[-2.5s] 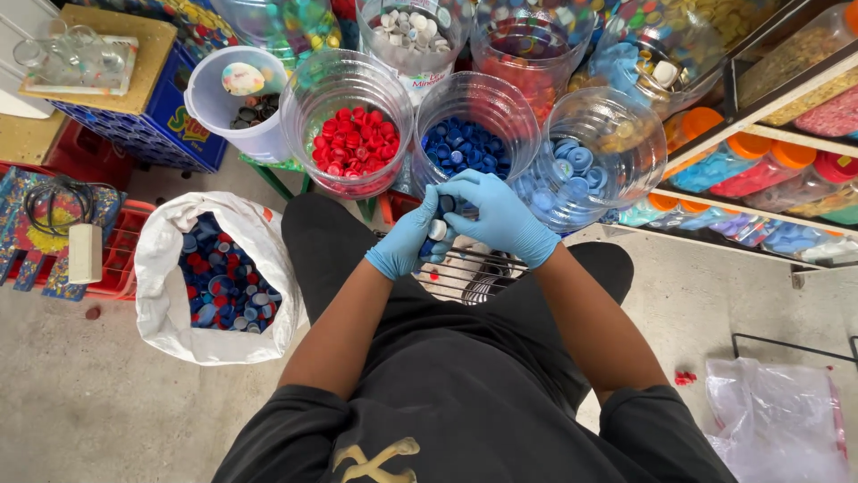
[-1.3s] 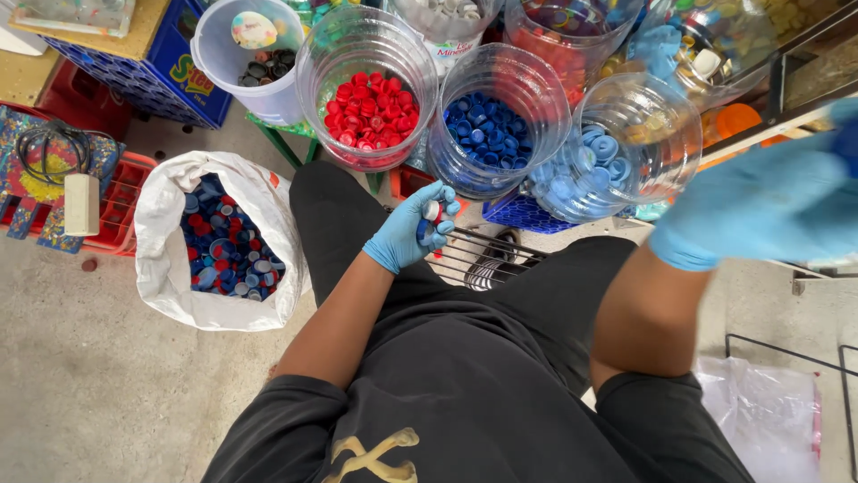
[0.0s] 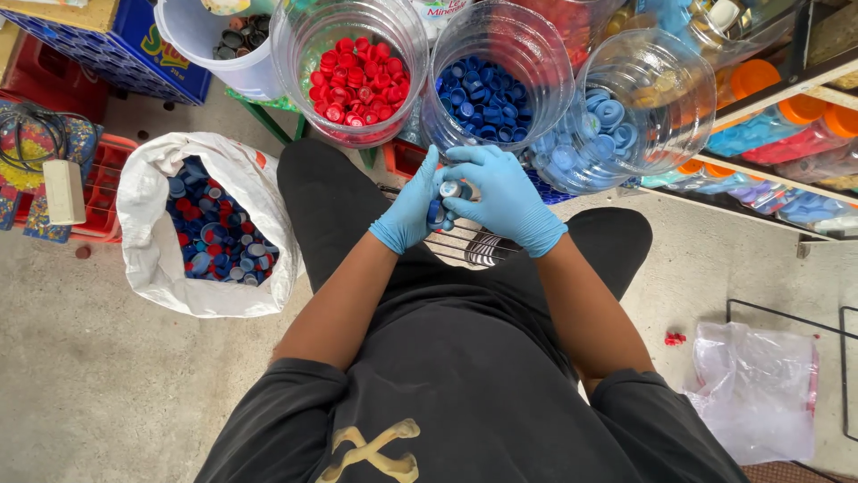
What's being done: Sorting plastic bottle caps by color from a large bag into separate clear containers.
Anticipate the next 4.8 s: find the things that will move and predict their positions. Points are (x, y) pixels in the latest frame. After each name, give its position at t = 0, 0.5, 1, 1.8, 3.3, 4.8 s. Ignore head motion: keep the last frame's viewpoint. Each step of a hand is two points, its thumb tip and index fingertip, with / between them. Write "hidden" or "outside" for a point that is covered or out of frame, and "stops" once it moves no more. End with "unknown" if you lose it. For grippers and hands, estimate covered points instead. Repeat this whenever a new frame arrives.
handful of mixed bottle caps: (441, 205) (431, 213) (405, 205) (413, 191) (409, 189) hidden
red bottle cap: hidden (439, 202) (414, 189) (421, 144) hidden hidden
left hand: (437, 148)/(473, 176) (442, 182)/(464, 176) (416, 198)/(433, 165) (409, 137)/(437, 157) (403, 146)/(421, 149) (426, 154)/(432, 139)

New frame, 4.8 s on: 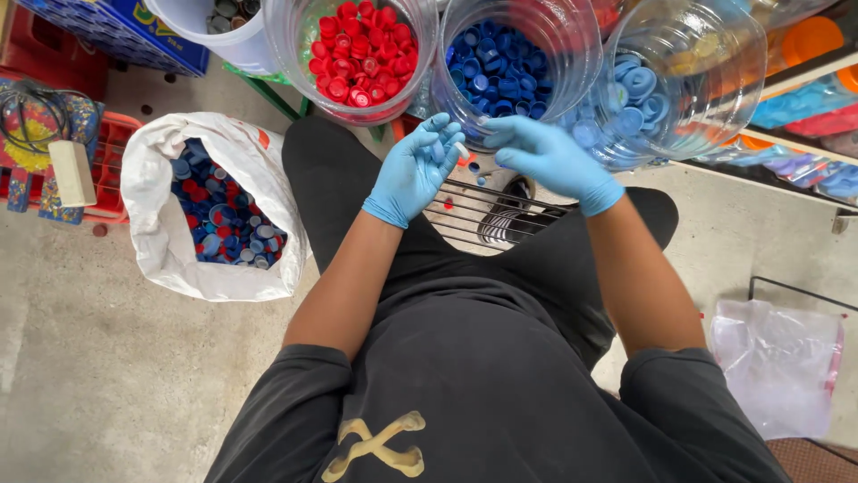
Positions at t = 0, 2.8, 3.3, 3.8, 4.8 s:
left hand: (437, 136)/(444, 119) (180, 181)/(195, 159) (238, 225)/(251, 228) (217, 211)/(248, 214) (217, 183)/(228, 174)

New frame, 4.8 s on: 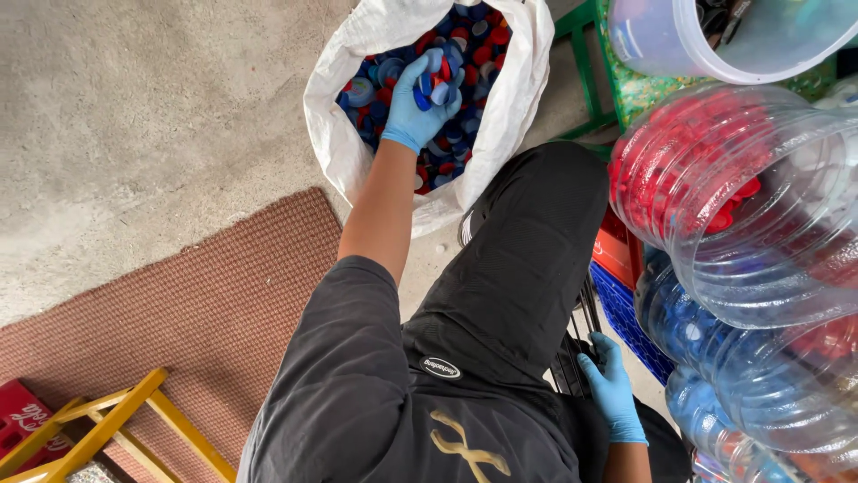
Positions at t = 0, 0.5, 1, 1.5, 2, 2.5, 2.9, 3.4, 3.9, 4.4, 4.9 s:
handful of mixed bottle caps: (437, 78) (434, 94) (433, 111) (426, 119) (469, 159) (646, 399) (640, 431) (634, 432) (625, 388) (606, 358) (613, 371)
red bottle cap: hidden hidden hidden hidden hidden hidden hidden (650, 439) (641, 393) (622, 360) (627, 374)
left hand: (425, 57)/(440, 54) (443, 80)/(435, 68) (448, 109)/(431, 97) (440, 104)/(426, 77) (490, 141)/(480, 134) (673, 399)/(693, 390) (666, 437)/(682, 431) (664, 437)/(653, 422) (640, 391)/(633, 376) (619, 358)/(616, 349) (620, 373)/(622, 364)
right hand: (582, 358)/(593, 336) (585, 358)/(593, 335) (589, 359)/(593, 334) (584, 361)/(592, 333) (593, 366)/(599, 337) (683, 443)/(730, 437) (668, 474)/(680, 479) outside (821, 388)/(837, 374) (682, 302)/(687, 318) outside

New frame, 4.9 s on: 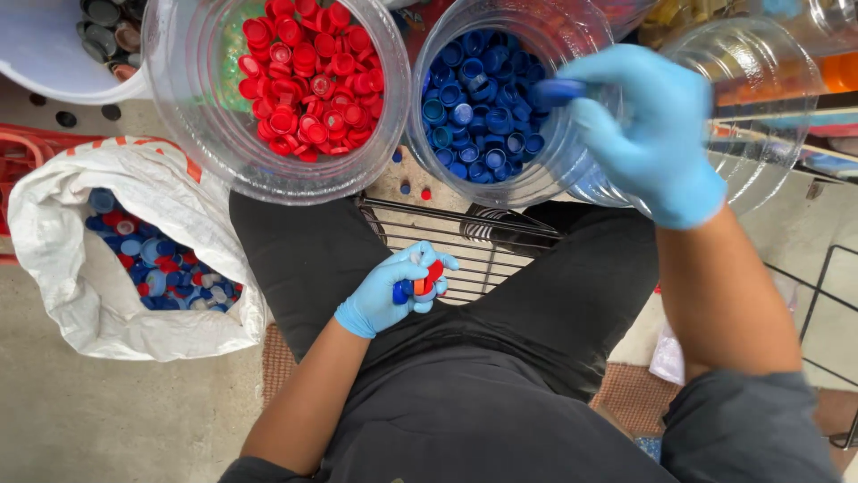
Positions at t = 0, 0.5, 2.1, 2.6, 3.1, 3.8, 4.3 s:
handful of mixed bottle caps: (420, 283) (421, 300) (412, 300) (406, 312) (440, 292) (425, 292) (404, 281)
red bottle cap: (434, 271) (439, 287) (428, 283) (423, 295) (461, 278) (443, 279) (422, 266)
left hand: (428, 277)/(421, 270) (435, 288)/(425, 284) (422, 283)/(415, 277) (415, 293)/(419, 282) (454, 274)/(468, 246) (431, 286)/(464, 242) (411, 270)/(443, 228)
right hand: (580, 99)/(556, 92) (597, 95)/(599, 76) unknown

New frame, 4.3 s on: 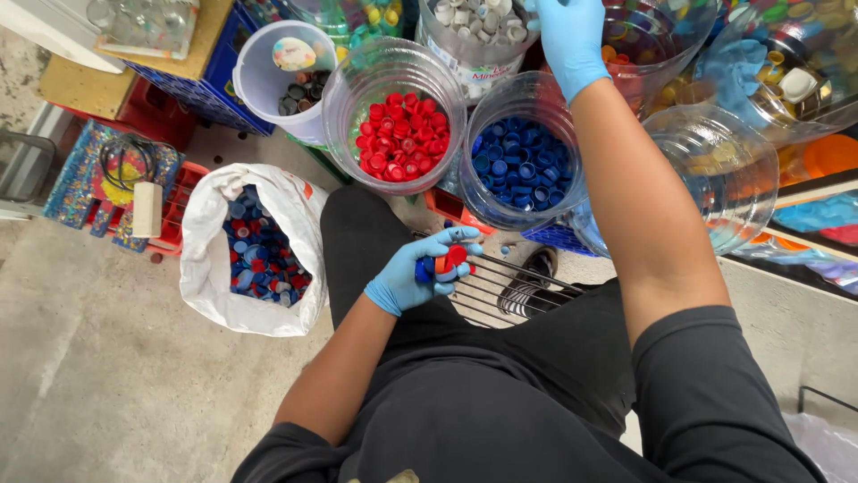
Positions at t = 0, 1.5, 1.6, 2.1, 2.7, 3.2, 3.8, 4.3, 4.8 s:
handful of mixed bottle caps: (440, 266) (430, 245) (432, 242) (456, 242) (457, 237) (465, 235) (485, 231) (483, 229) (486, 238)
orange bottle cap: hidden hidden (438, 236) (463, 229) (466, 231) (475, 226) hidden hidden hidden
left hand: (446, 251)/(476, 231) (436, 224)/(451, 212) (439, 218)/(448, 213) (459, 212)/(474, 216) (454, 211)/(475, 209) (472, 208)/(484, 210) (486, 190)/(491, 203) (475, 193)/(487, 210) (485, 202)/(491, 216)

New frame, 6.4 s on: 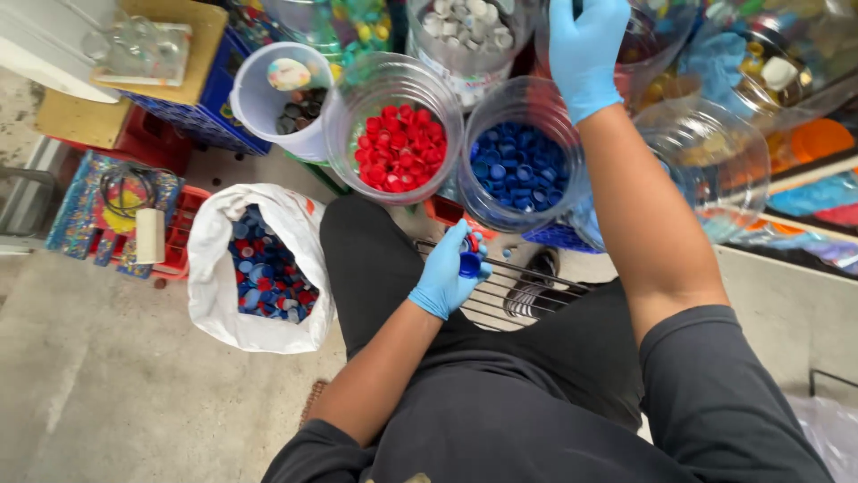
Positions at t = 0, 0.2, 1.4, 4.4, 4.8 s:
handful of mixed bottle caps: (471, 256) (458, 249) (474, 224) stops
dark blue bottle cap: (469, 264) (458, 257) (545, 148) hidden hidden
left hand: (466, 219)/(475, 239) (452, 212)/(457, 225) (465, 196)/(473, 207) (462, 201)/(482, 199) (450, 192)/(477, 189)

